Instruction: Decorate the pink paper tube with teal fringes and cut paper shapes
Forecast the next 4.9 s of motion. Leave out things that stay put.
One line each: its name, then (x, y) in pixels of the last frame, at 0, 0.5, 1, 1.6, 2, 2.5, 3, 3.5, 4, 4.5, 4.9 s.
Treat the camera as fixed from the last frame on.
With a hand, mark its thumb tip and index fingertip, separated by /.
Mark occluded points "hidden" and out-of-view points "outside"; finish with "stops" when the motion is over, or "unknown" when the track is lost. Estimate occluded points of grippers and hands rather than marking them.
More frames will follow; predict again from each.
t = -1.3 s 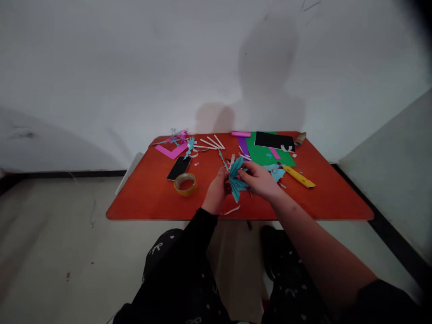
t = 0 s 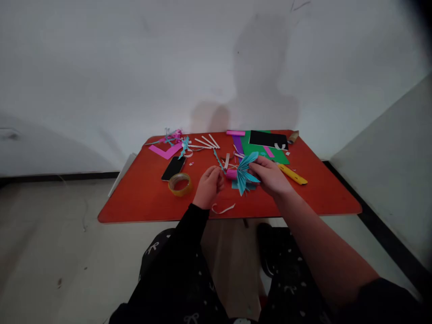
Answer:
teal pleated paper butterfly: (244, 173) (243, 177) (245, 177) (246, 177) (246, 176) (245, 180) (227, 186) (225, 190) (222, 196) (223, 210) (220, 201)
left hand: (223, 167)/(218, 177) (220, 168)/(217, 176) (211, 168)/(209, 174) (204, 166)/(203, 170) (200, 163)/(194, 172) (199, 164)/(193, 174) (209, 163)/(205, 170) (224, 161)/(218, 168) (224, 163)/(220, 171) (218, 160)/(212, 167) (217, 161)/(215, 169)
right hand: (246, 164)/(252, 167) (244, 170)/(247, 172) (245, 169)/(250, 172) (245, 169)/(248, 172) (246, 169)/(248, 171) (244, 173)/(247, 176) (241, 182)/(245, 186) (226, 180)/(222, 174) (221, 182)/(219, 177) (225, 199)/(221, 198) (222, 179)/(218, 185)

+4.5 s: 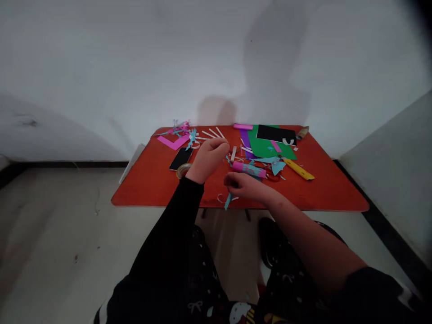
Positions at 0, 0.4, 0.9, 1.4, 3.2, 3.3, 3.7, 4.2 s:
teal pleated paper butterfly: (229, 199) (226, 190) (237, 197) (235, 188) (238, 194) stops
left hand: (227, 149)/(221, 156) (226, 151)/(224, 158) (218, 145)/(218, 151) (215, 143)/(215, 148) (208, 156)/(208, 155) (211, 162)/(213, 166) (228, 173)/(231, 176) (227, 168)/(230, 171)
right hand: (231, 189)/(227, 188) (230, 169)/(225, 175) (234, 176)/(233, 184) (239, 181)/(238, 188) (225, 169)/(231, 178) (226, 169)/(231, 178) (226, 177)/(227, 183) (228, 180)/(231, 186)

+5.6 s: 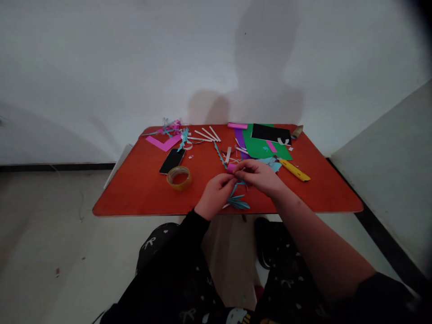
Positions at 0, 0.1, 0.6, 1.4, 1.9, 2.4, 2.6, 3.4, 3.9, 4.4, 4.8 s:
left hand: (236, 180)/(240, 182) (236, 180)/(240, 182) (237, 180)/(240, 182) (235, 176)/(230, 169) (230, 176)/(229, 166) (232, 179)/(236, 172) (231, 177)/(234, 172) (229, 175)/(221, 173) stops
right hand: (235, 174)/(234, 173) (235, 174)/(234, 173) (235, 173)/(233, 172) (232, 172)/(230, 173) (236, 170)/(237, 172) (238, 170)/(244, 177) (237, 171)/(242, 178) (231, 181)/(231, 182) (229, 184)/(228, 184) (231, 179)/(233, 176) (227, 174)/(232, 176)

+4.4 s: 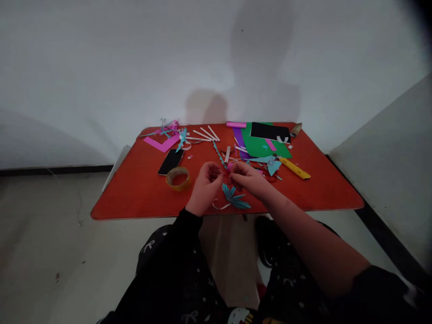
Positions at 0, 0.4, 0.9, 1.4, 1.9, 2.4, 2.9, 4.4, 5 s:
right hand: (231, 178)/(233, 176) (227, 174)/(232, 176) (226, 172)/(229, 171) (226, 172)/(224, 171) (227, 171)/(228, 171) stops

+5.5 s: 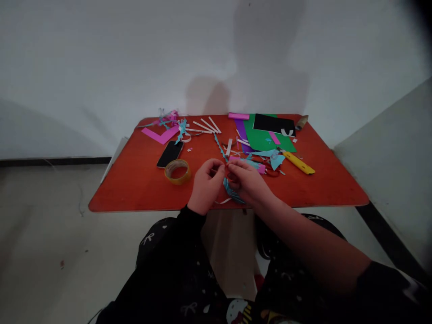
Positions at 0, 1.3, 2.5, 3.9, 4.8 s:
left hand: (224, 167)/(224, 169) (224, 170)/(225, 170) (225, 171)/(225, 169) (213, 164)/(212, 165) (209, 159)/(207, 160)

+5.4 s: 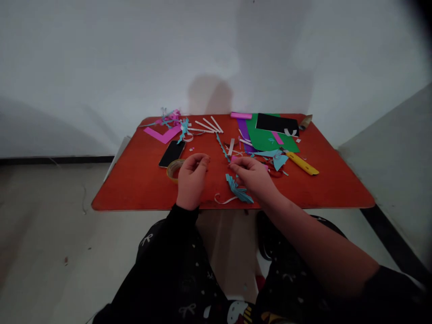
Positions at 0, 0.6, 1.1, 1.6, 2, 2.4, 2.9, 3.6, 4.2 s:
teal pleated paper butterfly: (237, 190) (237, 190) (237, 190) (237, 190) (237, 190) (237, 190) (237, 190) (237, 190) (249, 178)
left hand: (208, 158)/(207, 159) (206, 156)/(206, 153) (226, 164)/(224, 164) (218, 161)/(213, 162) (216, 161)/(209, 162) (213, 160)/(207, 160) (230, 168)/(226, 163) (224, 166)/(221, 163) (212, 163)/(214, 164)
right hand: (228, 165)/(232, 169) (230, 162)/(232, 164) (229, 163)/(230, 167) (230, 163)/(232, 167) (230, 164)/(232, 167) (230, 163)/(233, 167) (230, 163)/(233, 168) (234, 160)/(236, 164) (239, 159)/(238, 164)

